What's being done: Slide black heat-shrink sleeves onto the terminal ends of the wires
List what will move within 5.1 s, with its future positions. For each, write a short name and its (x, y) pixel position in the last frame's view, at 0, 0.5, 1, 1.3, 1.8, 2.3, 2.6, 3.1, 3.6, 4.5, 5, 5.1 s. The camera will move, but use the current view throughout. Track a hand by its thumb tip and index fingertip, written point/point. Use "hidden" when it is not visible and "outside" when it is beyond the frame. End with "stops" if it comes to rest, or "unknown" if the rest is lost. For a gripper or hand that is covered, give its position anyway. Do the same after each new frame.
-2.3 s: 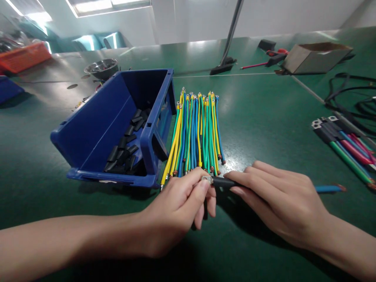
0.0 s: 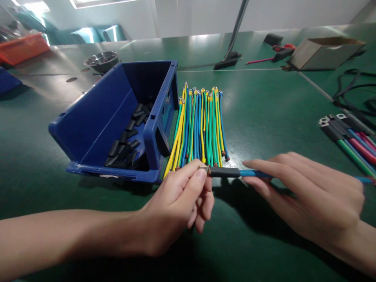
thick blue cable with black sleeve: (282, 175) (285, 175) (278, 178) (275, 177) (267, 169) (274, 175) (273, 177) (279, 178) (268, 176) (259, 181) (268, 170) (266, 171)
left hand: (210, 167)/(209, 194) (209, 163)/(208, 186) (207, 168)/(201, 209) (207, 167)/(200, 208) (210, 166)/(210, 192) (212, 161)/(212, 197) (213, 161)/(212, 195) (210, 163)/(210, 202) (215, 168)/(207, 193) (213, 172)/(202, 211) (225, 178)/(202, 211) (221, 176)/(200, 210)
right hand: (249, 175)/(247, 169) (254, 171)/(247, 172) (249, 175)/(245, 173) (250, 176)/(247, 173) (243, 176)/(235, 170) (248, 177)/(234, 172) (253, 180)/(238, 177) (258, 181)/(237, 179) (249, 178)/(238, 171) (247, 188)/(262, 193) (262, 165)/(291, 173) (266, 164)/(296, 177)

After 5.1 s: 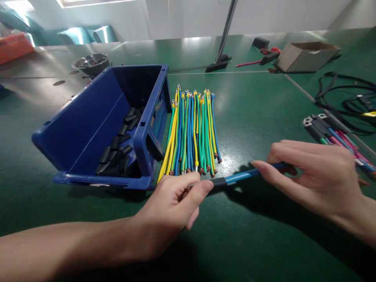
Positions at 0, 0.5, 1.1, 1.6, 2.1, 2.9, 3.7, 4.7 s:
thick blue cable with black sleeve: (254, 172) (245, 167) (256, 170) (264, 161) (252, 164) (236, 168) (229, 165) (282, 152)
left hand: (212, 179)/(193, 214) (206, 170)/(194, 202) (204, 175)/(199, 209) (203, 174)/(201, 208) (203, 206)/(215, 186) (207, 201)/(215, 180) (208, 202)/(215, 181) (209, 203)/(216, 184)
right hand: (254, 165)/(282, 176) (245, 161)/(263, 172) (240, 175)/(250, 174) (248, 163)/(242, 153) unknown

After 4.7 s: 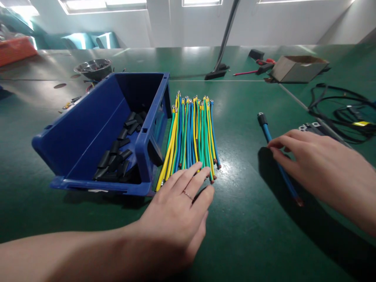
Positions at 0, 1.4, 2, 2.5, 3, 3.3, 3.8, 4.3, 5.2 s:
thick blue cable with black sleeve: (278, 158) hidden hidden (316, 157) stops
yellow-green wire with ring terminal: (194, 136) (194, 136) (194, 136) (194, 136) (194, 136) (194, 136) (194, 136) (194, 136) (216, 133)

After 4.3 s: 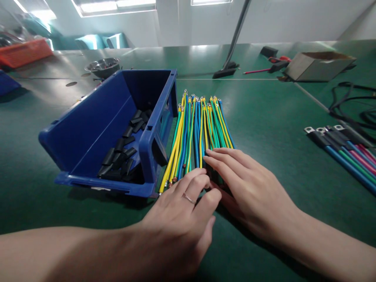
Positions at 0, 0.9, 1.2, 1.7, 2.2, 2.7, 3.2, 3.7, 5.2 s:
yellow-green wire with ring terminal: (201, 137) (225, 133) (236, 131) (232, 133) (231, 132) (235, 127) (239, 112) (242, 109) (218, 170)
thin blue wire with ring terminal: (227, 130) (227, 130) (227, 130) (227, 130) (227, 130) (217, 135) (218, 135) (224, 139) (225, 144)
left hand: (208, 212)/(220, 191) (211, 215)/(226, 189) (211, 216)/(227, 187) (206, 214)/(229, 192) (209, 214)/(220, 190) (210, 215)/(226, 188) (207, 211)/(223, 187) (208, 227)/(237, 205) (212, 216)/(221, 171)
right hand: (212, 179)/(205, 161) (250, 145)/(229, 139) (265, 120)/(248, 131) (236, 140)/(241, 118) (236, 138)/(229, 125) (242, 131)/(228, 121) (242, 137)/(234, 129) (245, 132)/(236, 124) (246, 180)/(240, 174)

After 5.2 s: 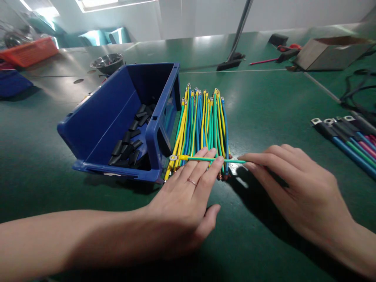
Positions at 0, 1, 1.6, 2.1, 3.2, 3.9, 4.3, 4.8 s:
yellow-green wire with ring terminal: (220, 161) (222, 166) (222, 166) (219, 161) (230, 162) (234, 166) (249, 152) (252, 151)
left hand: (213, 201)/(222, 160) (212, 200)/(224, 165) (210, 200)/(224, 166) (209, 197)/(216, 153) (212, 201)/(220, 157) (213, 200)/(227, 161) (217, 203)/(226, 172) (217, 204)/(226, 173)
right hand: (247, 169)/(241, 163) (242, 178)/(242, 176) (240, 175)/(241, 176) (256, 168)/(232, 163) (246, 170)/(241, 166) (246, 172)/(237, 169) (254, 159)/(249, 156) (256, 159)/(251, 157)

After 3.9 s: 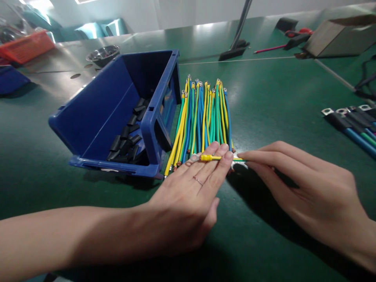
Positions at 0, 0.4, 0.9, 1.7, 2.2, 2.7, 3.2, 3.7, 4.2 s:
yellow-green wire with ring terminal: (238, 160) (255, 145) (257, 144) (264, 160) (265, 162) (261, 166) (259, 164) stops
left hand: (215, 196)/(230, 155) (220, 199)/(229, 167) stops
right hand: (250, 167)/(241, 163) (260, 153)/(254, 150) (262, 152)/(256, 150) (250, 165)/(255, 169) (256, 164)/(253, 166) (252, 167)/(251, 172) (246, 169)/(248, 167) (247, 169)/(242, 165) (245, 172)/(239, 168)

